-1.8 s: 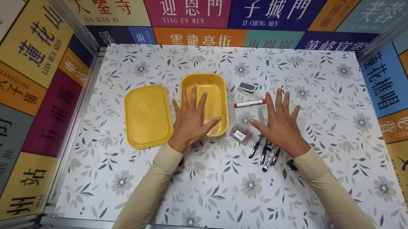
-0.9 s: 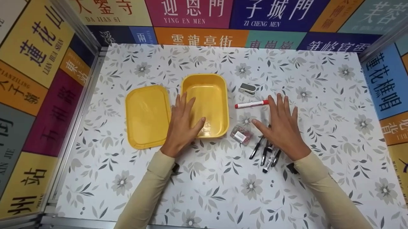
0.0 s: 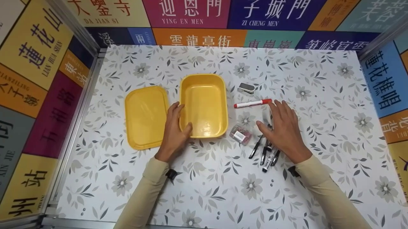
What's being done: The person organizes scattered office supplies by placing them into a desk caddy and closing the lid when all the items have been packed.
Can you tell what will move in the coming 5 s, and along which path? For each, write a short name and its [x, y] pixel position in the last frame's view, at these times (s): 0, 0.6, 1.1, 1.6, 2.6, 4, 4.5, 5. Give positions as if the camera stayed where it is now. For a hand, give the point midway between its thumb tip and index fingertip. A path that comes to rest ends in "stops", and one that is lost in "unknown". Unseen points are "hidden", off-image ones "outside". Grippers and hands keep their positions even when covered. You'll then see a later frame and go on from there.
right hand: [268, 110] [271, 112] [272, 111] [272, 108] [273, 102] [271, 99] [270, 100] [273, 101]

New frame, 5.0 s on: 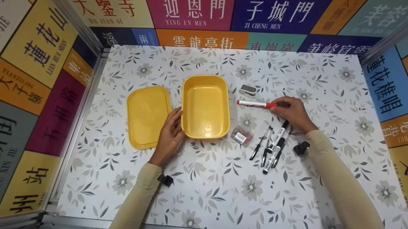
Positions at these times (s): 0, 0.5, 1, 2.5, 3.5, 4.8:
white marker with red cap: [257, 104] [260, 103] [257, 102] [242, 106] [225, 112] [209, 112]
right hand: [275, 104] [278, 102] [277, 102] [262, 102] [243, 103] [223, 100]

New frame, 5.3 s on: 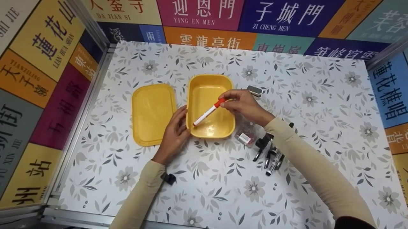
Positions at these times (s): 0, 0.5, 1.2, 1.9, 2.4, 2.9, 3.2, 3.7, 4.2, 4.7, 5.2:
white marker with red cap: [209, 112] [207, 113] [205, 114] [205, 113] [215, 123] stops
right hand: [224, 100] [220, 102] [217, 102] [217, 99] [221, 96] [230, 93] [234, 91] [239, 92] [245, 92] [251, 92] [253, 90]

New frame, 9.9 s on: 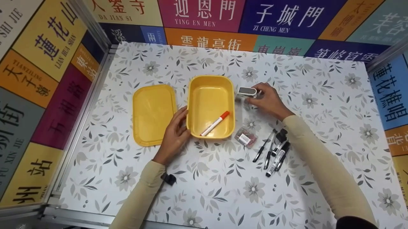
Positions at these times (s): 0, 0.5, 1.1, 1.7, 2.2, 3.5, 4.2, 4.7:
small gray and white stapler: [247, 92] [243, 93] [236, 95] [229, 98] [224, 99] [212, 104] [205, 106] [206, 111]
right hand: [252, 95] [248, 94] [240, 97] [234, 98] [230, 100] [217, 103] [213, 104] [212, 104]

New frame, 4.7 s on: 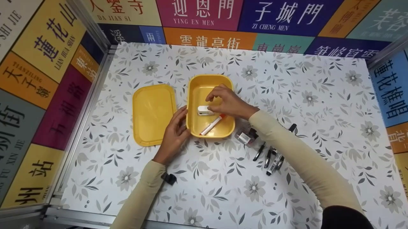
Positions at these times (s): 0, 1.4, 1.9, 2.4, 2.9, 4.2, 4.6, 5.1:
right hand: [212, 103] [221, 102] [227, 109] [236, 116] [242, 122] [251, 133] [252, 135] [253, 137]

